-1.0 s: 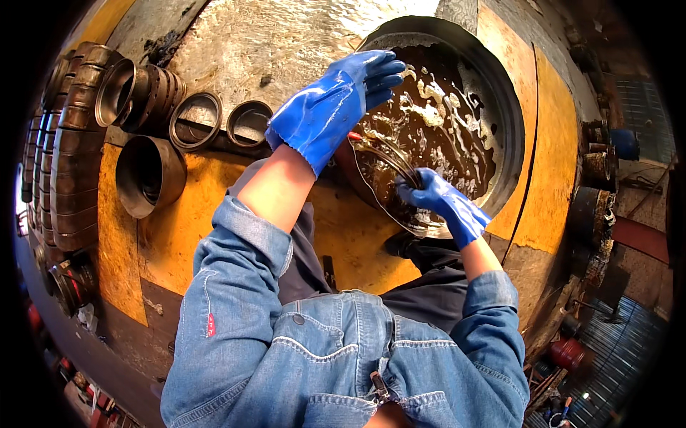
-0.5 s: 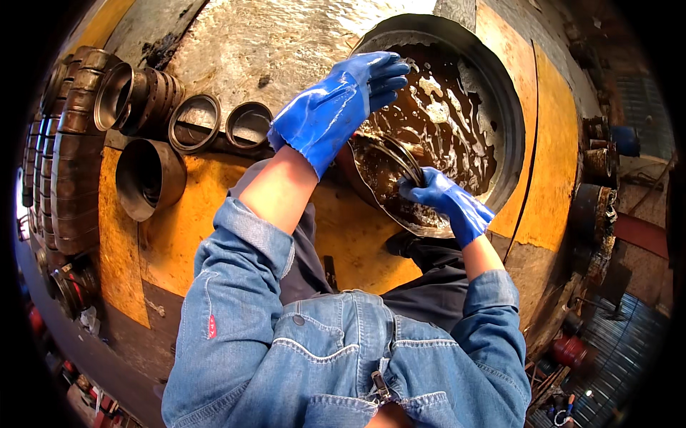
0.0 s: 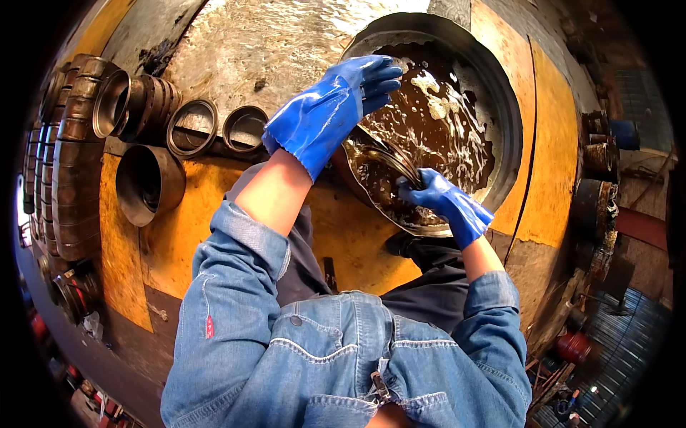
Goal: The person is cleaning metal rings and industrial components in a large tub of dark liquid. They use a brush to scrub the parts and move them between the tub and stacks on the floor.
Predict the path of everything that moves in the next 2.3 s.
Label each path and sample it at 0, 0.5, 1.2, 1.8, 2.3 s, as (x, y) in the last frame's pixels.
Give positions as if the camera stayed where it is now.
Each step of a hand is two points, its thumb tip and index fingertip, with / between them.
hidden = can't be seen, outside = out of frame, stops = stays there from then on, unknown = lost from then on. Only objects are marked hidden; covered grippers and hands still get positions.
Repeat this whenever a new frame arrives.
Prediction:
bunch of thin metal rings: (390, 157) (389, 156) (387, 154) (410, 155) (391, 179)
left hand: (374, 57)/(389, 60) (374, 58)/(389, 63) (376, 64)/(392, 72) (397, 115)/(397, 118) (405, 160)/(404, 166)
right hand: (395, 184)/(398, 182) (390, 178)/(391, 180) (391, 166)/(399, 167) (408, 160)/(401, 156) (395, 182)/(398, 183)

